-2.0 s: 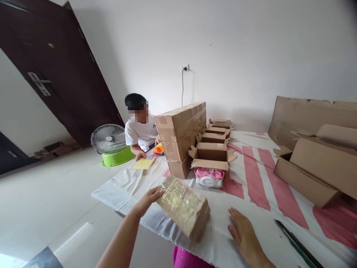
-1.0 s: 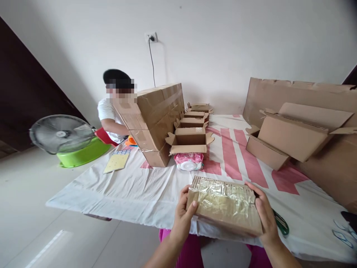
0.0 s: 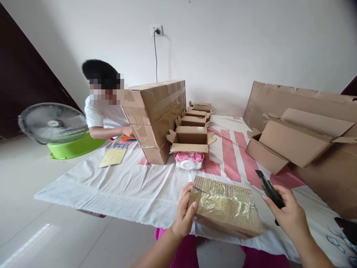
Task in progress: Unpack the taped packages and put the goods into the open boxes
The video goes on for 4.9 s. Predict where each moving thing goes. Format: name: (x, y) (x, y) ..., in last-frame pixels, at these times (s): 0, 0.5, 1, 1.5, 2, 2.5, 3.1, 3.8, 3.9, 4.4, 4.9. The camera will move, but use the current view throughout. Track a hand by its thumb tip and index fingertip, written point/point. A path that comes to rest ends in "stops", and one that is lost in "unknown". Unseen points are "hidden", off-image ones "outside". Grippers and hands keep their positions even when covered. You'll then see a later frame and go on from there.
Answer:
heavily taped cardboard box: (225, 208) (224, 210) (225, 207) (225, 207) (227, 209) (226, 208) (227, 215) (240, 216) (239, 213) (241, 210) (242, 210)
green and black utility knife: (271, 191) (199, 191) (243, 190) (270, 195) (275, 192) (282, 187) (267, 188) hidden hidden hidden hidden
left hand: (194, 202)/(199, 192) (194, 203)/(199, 189) (194, 201)/(198, 190) (194, 199)/(198, 189) (195, 198)/(199, 197) (194, 204)/(202, 202) (202, 217)/(203, 214) (208, 251)/(220, 240) (202, 237)/(211, 231) (204, 210)/(207, 207) (203, 209)/(207, 207)
right hand: (264, 196)/(268, 186) (229, 187)/(212, 185) (248, 193)/(232, 189) (260, 195)/(243, 194) unknown

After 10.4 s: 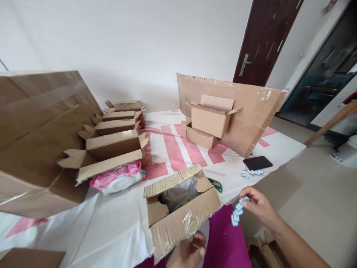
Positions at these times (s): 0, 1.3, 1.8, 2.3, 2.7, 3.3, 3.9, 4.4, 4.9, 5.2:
heavily taped cardboard box: (181, 208) (181, 208) (181, 208) (181, 208) (184, 189) (182, 195) (182, 196) (183, 200) (183, 203) (181, 203)
chain of blue-edged stickers: (239, 211) hidden hidden (255, 173) stops

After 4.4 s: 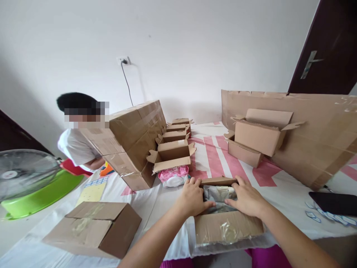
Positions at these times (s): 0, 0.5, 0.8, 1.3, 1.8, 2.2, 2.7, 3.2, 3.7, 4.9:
heavily taped cardboard box: (224, 213) (225, 217) (223, 216) (225, 218) (224, 217) (221, 209) (215, 214) (179, 194) (161, 194) (161, 194)
white snack packet: (219, 197) (219, 197) (219, 204) (220, 208) (218, 206) (220, 204) (231, 195) (287, 217) (252, 224) (225, 249)
left hand: (218, 203)/(204, 195) (214, 210)/(204, 199) (185, 187)/(183, 197) (213, 213)/(205, 217) (196, 220)/(199, 202) (205, 239)/(206, 189) (190, 222)/(199, 202) (156, 210)/(157, 212) (207, 238)/(201, 194) (209, 264)/(208, 232)
right hand: (227, 199)/(232, 191) (231, 199)/(233, 195) (233, 198)/(234, 198) (233, 204)/(234, 201) (233, 207)/(232, 199) (234, 197)/(233, 200) (255, 186)/(250, 183) (313, 205)/(303, 203) (267, 209)/(267, 207) (234, 232)/(228, 211)

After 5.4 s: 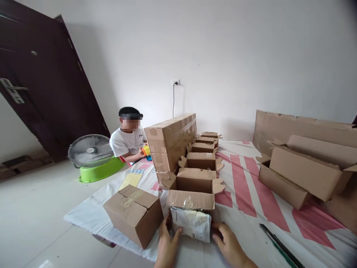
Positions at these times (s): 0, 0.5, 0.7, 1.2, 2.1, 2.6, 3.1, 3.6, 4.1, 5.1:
heavily taped cardboard box: (192, 191) (196, 184) (197, 183) (201, 171) stops
green and black utility knife: (280, 246) (280, 246) (280, 246) (280, 246) (280, 246) (280, 246) (289, 255) (247, 225) (248, 223) (288, 250)
cardboard box with one tape strip: (134, 214) (134, 214) (134, 214) (134, 214) (134, 214) (207, 221) (233, 226) (227, 225) (229, 224) (231, 234)
white snack packet: (191, 223) (193, 215) (194, 212) (197, 189) (189, 205) stops
open empty cardboard box: (201, 161) (201, 161) (201, 161) (205, 151) stops
right hand: (214, 236)/(209, 229) (217, 239)/(214, 236) (218, 240)/(214, 236) (218, 239)/(215, 237) (216, 236)/(214, 236) (237, 223)/(230, 220) (296, 266)/(297, 259) (263, 241)/(251, 224) (271, 235)/(252, 223) (289, 257)/(290, 249)

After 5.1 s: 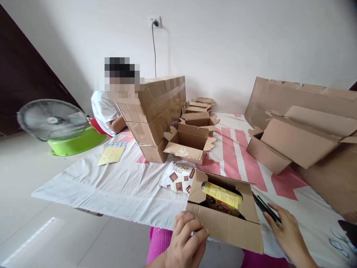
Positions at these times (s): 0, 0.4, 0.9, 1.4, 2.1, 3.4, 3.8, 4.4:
green and black utility knife: (267, 208) (275, 225) (275, 225) (275, 225) (275, 225) (275, 225) (275, 225) hidden
cardboard box with one tape strip: (224, 210) (217, 206) (217, 209) (218, 207) (221, 205) (216, 208) (216, 208) (225, 206)
white snack packet: (178, 178) (178, 178) (183, 174) (182, 161) stops
left hand: (200, 232)/(208, 232) (176, 210)/(183, 202) (167, 179)/(175, 174) (171, 155)/(176, 149) (192, 179)/(197, 169) (191, 206)/(192, 196) (190, 203)/(191, 198) (171, 196)/(172, 200)
right hand: (266, 213)/(267, 206) (238, 231)/(233, 207) (234, 227)/(231, 209) (236, 224)/(234, 208) (254, 221)/(255, 203) unknown

